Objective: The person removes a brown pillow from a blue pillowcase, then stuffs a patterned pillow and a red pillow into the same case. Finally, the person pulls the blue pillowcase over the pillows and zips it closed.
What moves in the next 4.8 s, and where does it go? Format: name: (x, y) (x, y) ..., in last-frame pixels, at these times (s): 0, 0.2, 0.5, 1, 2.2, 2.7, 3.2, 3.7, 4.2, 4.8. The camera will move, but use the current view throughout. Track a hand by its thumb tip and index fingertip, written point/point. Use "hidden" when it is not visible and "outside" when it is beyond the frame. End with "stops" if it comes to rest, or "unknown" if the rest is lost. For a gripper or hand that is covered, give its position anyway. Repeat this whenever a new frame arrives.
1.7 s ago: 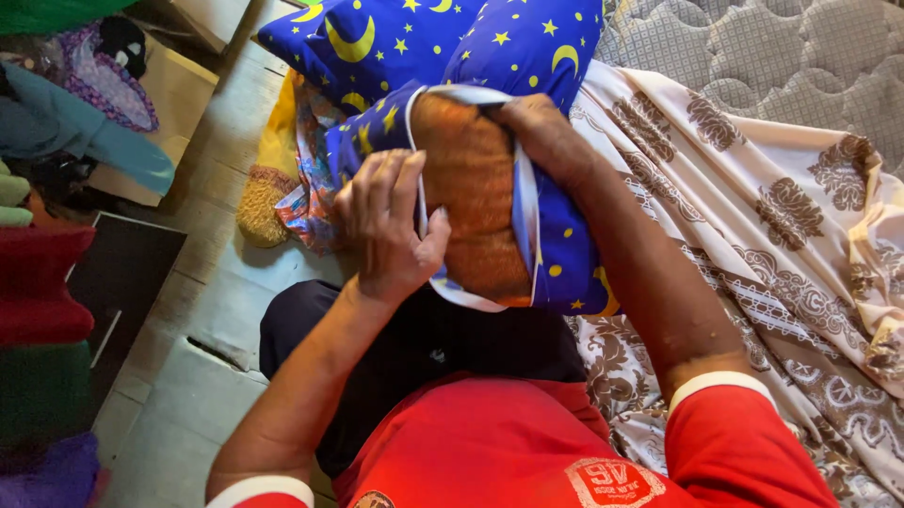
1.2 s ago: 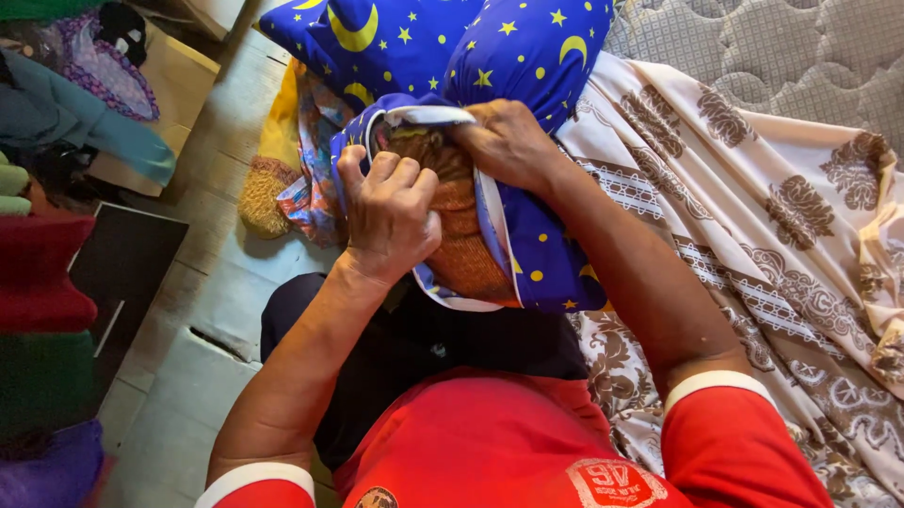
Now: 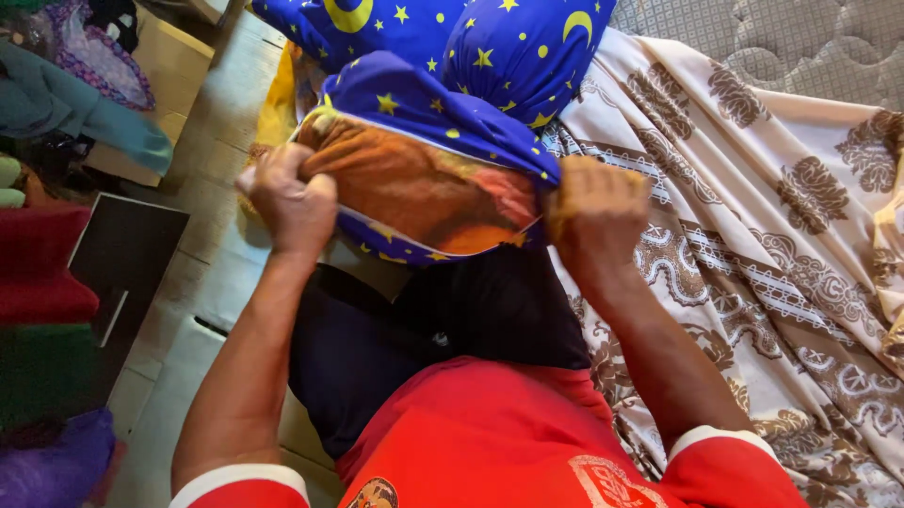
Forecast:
blue moon-and-star pillowcase: (424, 124) (417, 132) (401, 145) (370, 130) (447, 94) (436, 147) (429, 150) (424, 151) (434, 144) (438, 101)
brown and orange patterned pillow: (417, 186) (410, 198) (407, 218) (418, 209) (401, 141) (548, 131) (529, 139) (543, 164) (543, 201) (518, 216)
left hand: (318, 177)/(316, 167) (310, 197)/(306, 187) (322, 225)/(313, 209) (344, 240)/(343, 223) (409, 245)/(354, 207) (538, 249)/(543, 248) (498, 273)/(507, 267) (478, 297)/(479, 285) (494, 228)/(477, 198) (430, 137)/(431, 111)
right hand: (547, 187)/(559, 168) (532, 190)/(539, 191) (506, 180)/(506, 166) (393, 109)/(419, 108) (442, 175)/(438, 156) (605, 104)/(571, 85) (581, 111)/(553, 104) (594, 189)/(579, 156) (578, 302)/(576, 282) (556, 331)/(562, 312)

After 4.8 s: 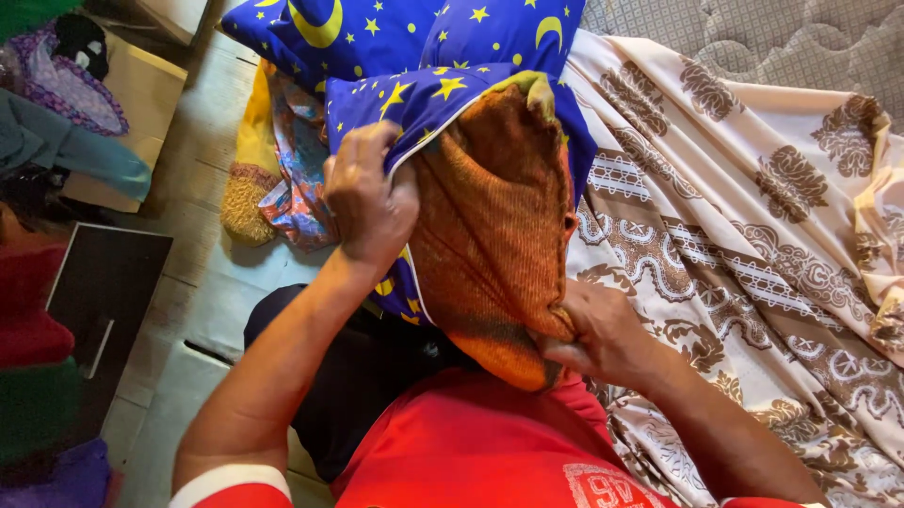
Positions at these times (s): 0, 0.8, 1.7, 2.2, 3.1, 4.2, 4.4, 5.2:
blue moon-and-star pillowcase: (403, 120) (371, 204) (343, 199) (389, 122) (394, 155) (368, 145) (350, 112) (533, 118)
brown and orange patterned pillow: (492, 226) (467, 217) (433, 171) (512, 217) (516, 202) (473, 182) (497, 161) (710, 156)
left hand: (397, 155)/(396, 130) (401, 110)/(408, 113) (276, 65)/(269, 48) (450, 175)/(426, 118) (433, 164)/(429, 146) (373, 198)/(372, 154) (366, 184)/(347, 146) (435, 209)/(411, 189)
right hand: (536, 338)/(541, 318) (532, 320)/(549, 281) (417, 100)/(444, 47) (528, 240)/(556, 207) (540, 248)/(572, 215) (496, 189)/(505, 145) (554, 140)/(567, 117) (620, 238)/(691, 212)

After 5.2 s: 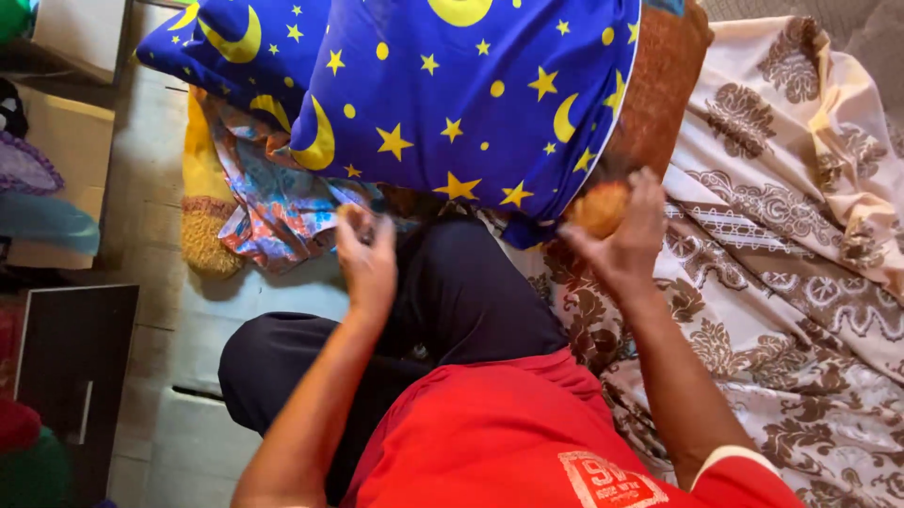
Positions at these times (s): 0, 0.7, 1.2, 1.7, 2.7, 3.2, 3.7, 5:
blue moon-and-star pillowcase: (466, 106) (450, 103) (444, 102) (438, 150) (458, 146) (422, 122) (381, 142) (389, 146)
brown and orange patterned pillow: (650, 113) (635, 110) (650, 121) (658, 183) (626, 227) (631, 175) (587, 201) hidden
left hand: (386, 220)/(357, 204) (281, 146)/(296, 143) (245, 142)/(249, 159) (187, 189)/(188, 206) (311, 226)/(315, 237) (270, 219)/(278, 222) (19, 64)/(45, 52) (135, 159)/(143, 182)
right hand: (578, 212)/(642, 174) (579, 221)/(610, 194) (627, 210)/(663, 171) (705, 268)/(735, 224) (596, 157)/(612, 110) (659, 119)/(694, 87) (570, 215)/(609, 196) unknown

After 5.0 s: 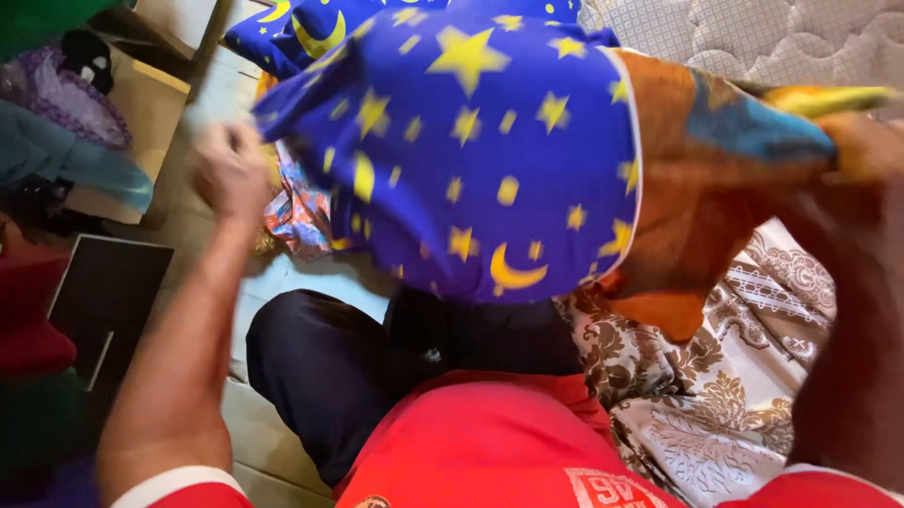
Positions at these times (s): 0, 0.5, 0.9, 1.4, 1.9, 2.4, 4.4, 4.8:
blue moon-and-star pillowcase: (466, 148) (510, 138) (514, 134) (505, 130) (459, 134) (489, 139) (523, 135) (504, 137)
brown and orange patterned pillow: hidden (689, 161) (691, 167) (698, 157) (682, 170) (680, 175) hidden (713, 207)
left hand: (241, 120)/(242, 142) (357, 197)/(376, 209) (392, 196)/(409, 210) (341, 164)/(334, 184) (280, 177)/(275, 198) (321, 210)/(304, 207) (411, 124)/(404, 115) (550, 234)/(563, 219)

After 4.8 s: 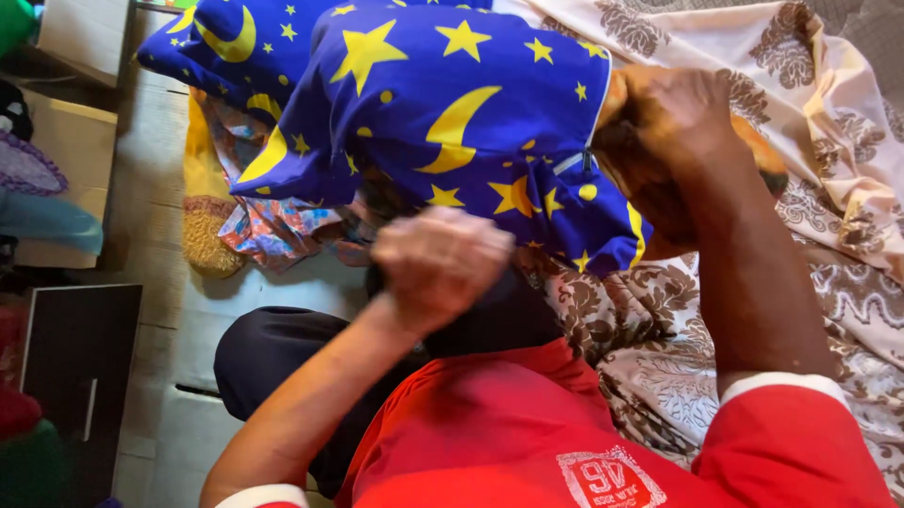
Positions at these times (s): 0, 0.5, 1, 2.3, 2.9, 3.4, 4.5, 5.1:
blue moon-and-star pillowcase: (445, 127) (449, 104) (437, 104) (437, 100) (445, 108) (428, 126) (421, 153) (425, 161)
brown and orange patterned pillow: (664, 162) (654, 167) (681, 147) (647, 97) (650, 102) (652, 104) (643, 171) (612, 185)
left hand: (494, 234)/(501, 219) (538, 234)/(538, 221) (490, 215)/(495, 203) (449, 101)/(444, 81) (354, 126)/(330, 114) (282, 154)/(260, 174) (253, 204)/(218, 228) (306, 145)/(276, 120)
right hand: (643, 129)/(648, 105) (647, 104)/(652, 81) (572, 192)/(599, 160) (559, 158)/(568, 129) (559, 160)/(571, 131) (572, 162)/(581, 136) (569, 196)/(630, 173) (517, 240)/(554, 224)

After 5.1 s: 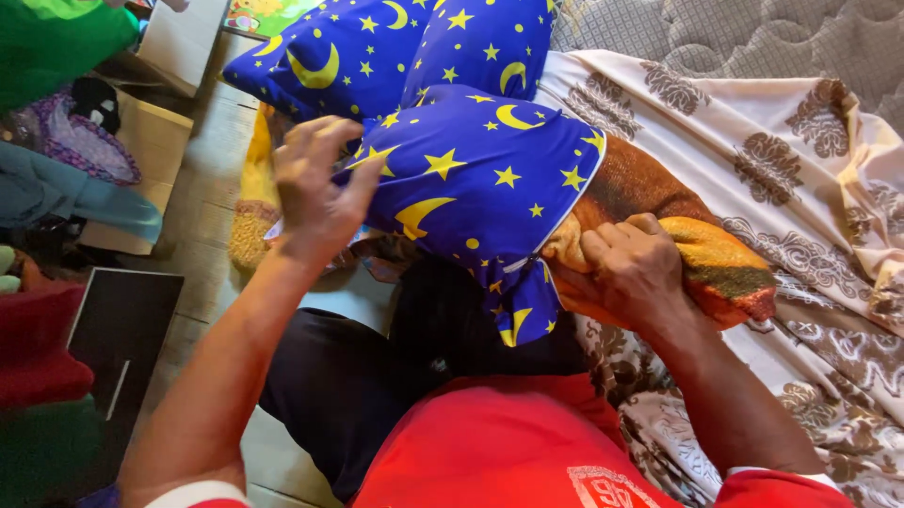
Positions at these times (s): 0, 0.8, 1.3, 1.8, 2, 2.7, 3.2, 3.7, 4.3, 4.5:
blue moon-and-star pillowcase: (473, 183) (470, 185) (478, 190) (483, 190) (485, 187) (469, 185) (476, 182) (479, 176) (449, 130) (448, 133)
brown and orange patterned pillow: (650, 226) (639, 227) (641, 252) (643, 255) (642, 254) (639, 258) (633, 278) (631, 252) (617, 161) (621, 161)
left hand: (371, 157)/(349, 133) (370, 152)/(364, 153) (369, 164)/(359, 158) (364, 156)/(352, 158) (370, 154)/(355, 156) (337, 159)/(326, 164) (382, 200)/(378, 197) (403, 222)/(389, 215) (370, 199)/(352, 188) (396, 175)/(362, 155)
right hand: (551, 266)/(589, 256) (546, 264)/(591, 267) (560, 317)/(609, 311) (548, 305)/(593, 304) (556, 300)/(590, 297) (618, 334)/(662, 325) (653, 239)/(667, 179) (657, 189)/(675, 164) (584, 249)/(572, 228) (590, 251)/(583, 228)

